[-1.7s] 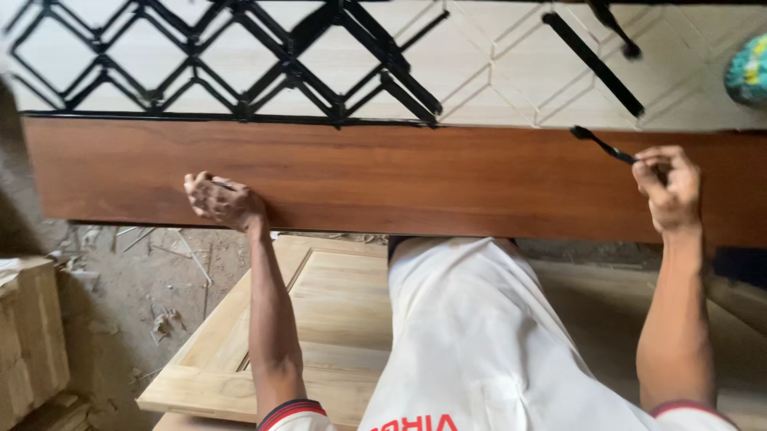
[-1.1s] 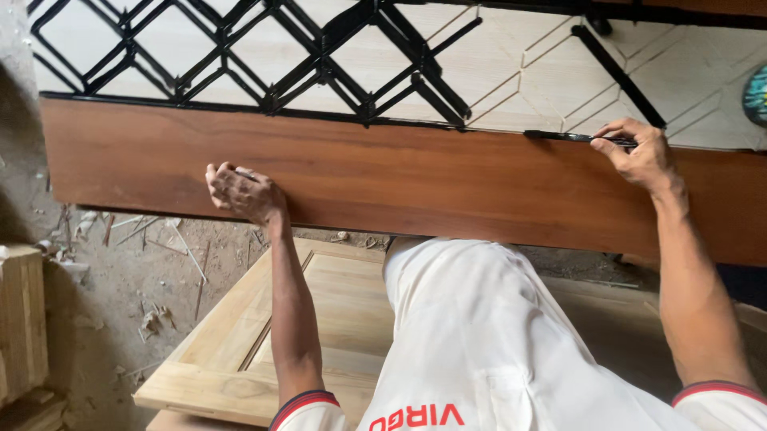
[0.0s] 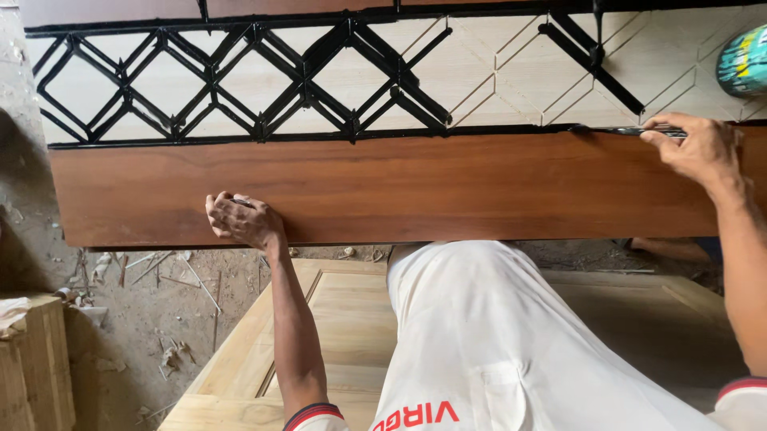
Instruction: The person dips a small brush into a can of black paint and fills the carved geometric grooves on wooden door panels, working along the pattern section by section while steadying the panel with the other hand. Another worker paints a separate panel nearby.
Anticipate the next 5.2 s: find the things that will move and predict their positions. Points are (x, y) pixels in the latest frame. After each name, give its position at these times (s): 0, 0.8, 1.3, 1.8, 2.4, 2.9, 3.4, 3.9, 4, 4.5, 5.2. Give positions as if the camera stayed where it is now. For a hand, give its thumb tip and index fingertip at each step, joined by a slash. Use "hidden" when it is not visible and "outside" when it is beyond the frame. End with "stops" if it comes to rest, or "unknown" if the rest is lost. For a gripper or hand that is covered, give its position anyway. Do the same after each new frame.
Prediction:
small black paint brush: (621, 131) outside hidden hidden (578, 147) (530, 104) (542, 76) (481, 108) (486, 108) (595, 138) (479, 51)
left hand: (238, 196)/(223, 191) (227, 189)/(213, 186) (243, 191)/(230, 188) (251, 197)/(232, 192) (255, 201)/(246, 196) stops
right hand: (641, 134)/(646, 128) outside unknown

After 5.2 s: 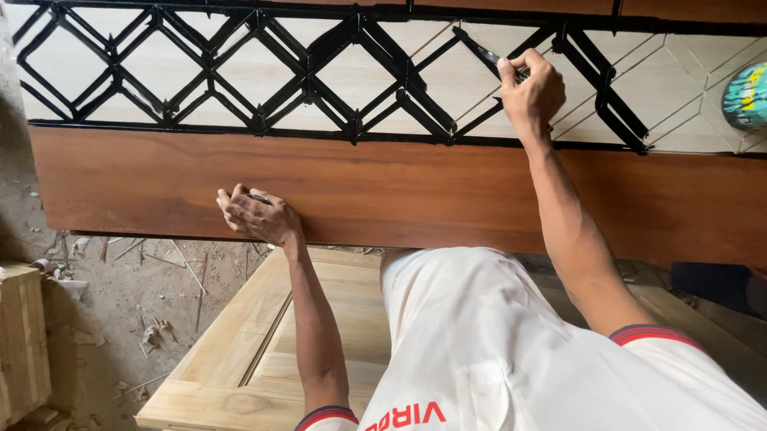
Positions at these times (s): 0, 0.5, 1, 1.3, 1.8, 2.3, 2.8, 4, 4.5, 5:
small black paint brush: (489, 56) (560, 135) outside outside (682, 137) (584, 147) (462, 166) (553, 80) (466, 186) (470, 149)
left hand: (253, 192)/(242, 187) (252, 192)/(242, 186) (242, 185)/(230, 183) (241, 183)/(228, 182) (244, 184)/(230, 177) (195, 186)/(197, 192) (201, 188)/(204, 191) stops
right hand: (505, 62)/(517, 74) (572, 143)/(585, 154) outside outside (711, 178)/(708, 185) (581, 182)/(570, 185) (459, 190)/(453, 190) (550, 94)/(543, 94) (472, 209)/(467, 216) (478, 169)/(475, 179)

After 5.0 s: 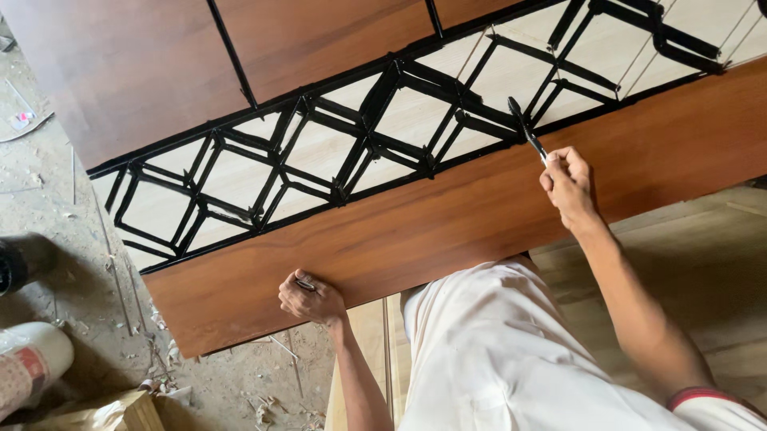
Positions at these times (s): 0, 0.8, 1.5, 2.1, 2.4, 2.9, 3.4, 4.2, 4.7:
small black paint brush: (531, 136) (471, 117) (467, 76) (540, 44) (593, 48) (532, 33) (530, 51) (548, 78) (543, 59)
left hand: (299, 270)/(299, 274) (299, 270)/(301, 274) (299, 270)/(301, 274) (299, 269)/(302, 273) (294, 267)/(298, 271) (288, 267)/(289, 271) (277, 270)/(278, 273) (278, 273)/(278, 278) (283, 272)/(285, 276)
right hand: (548, 153)/(548, 163) (485, 139)/(481, 153) (468, 96)/(452, 109) (561, 62)/(551, 85) (610, 46)/(619, 67) (546, 26)/(554, 29) (558, 53)/(578, 78) (558, 92)/(557, 127) (577, 64)/(581, 80)

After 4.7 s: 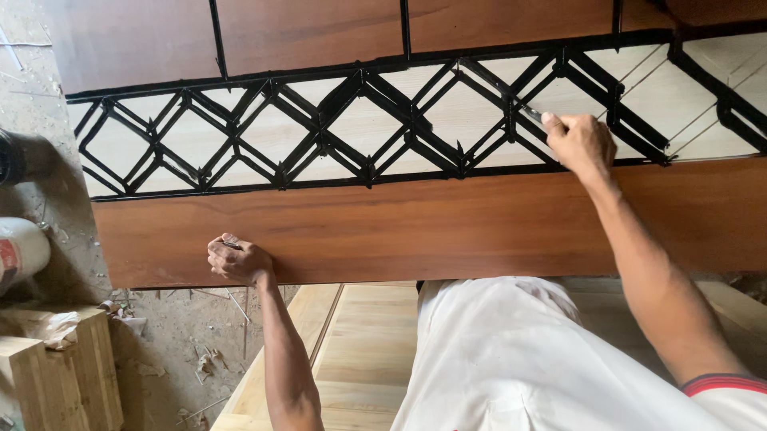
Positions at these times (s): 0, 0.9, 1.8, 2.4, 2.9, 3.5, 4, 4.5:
small black paint brush: (520, 105) (493, 68) (469, 93) (470, 83) (513, 65) (444, 92) (459, 68) (560, 153)
right hand: (548, 118)/(551, 134) (512, 68)/(521, 73) (476, 110)/(466, 132) (482, 102)/(475, 125) (529, 63)/(561, 72) (450, 84)/(483, 73) (475, 57)/(509, 41) (593, 155)/(601, 156)

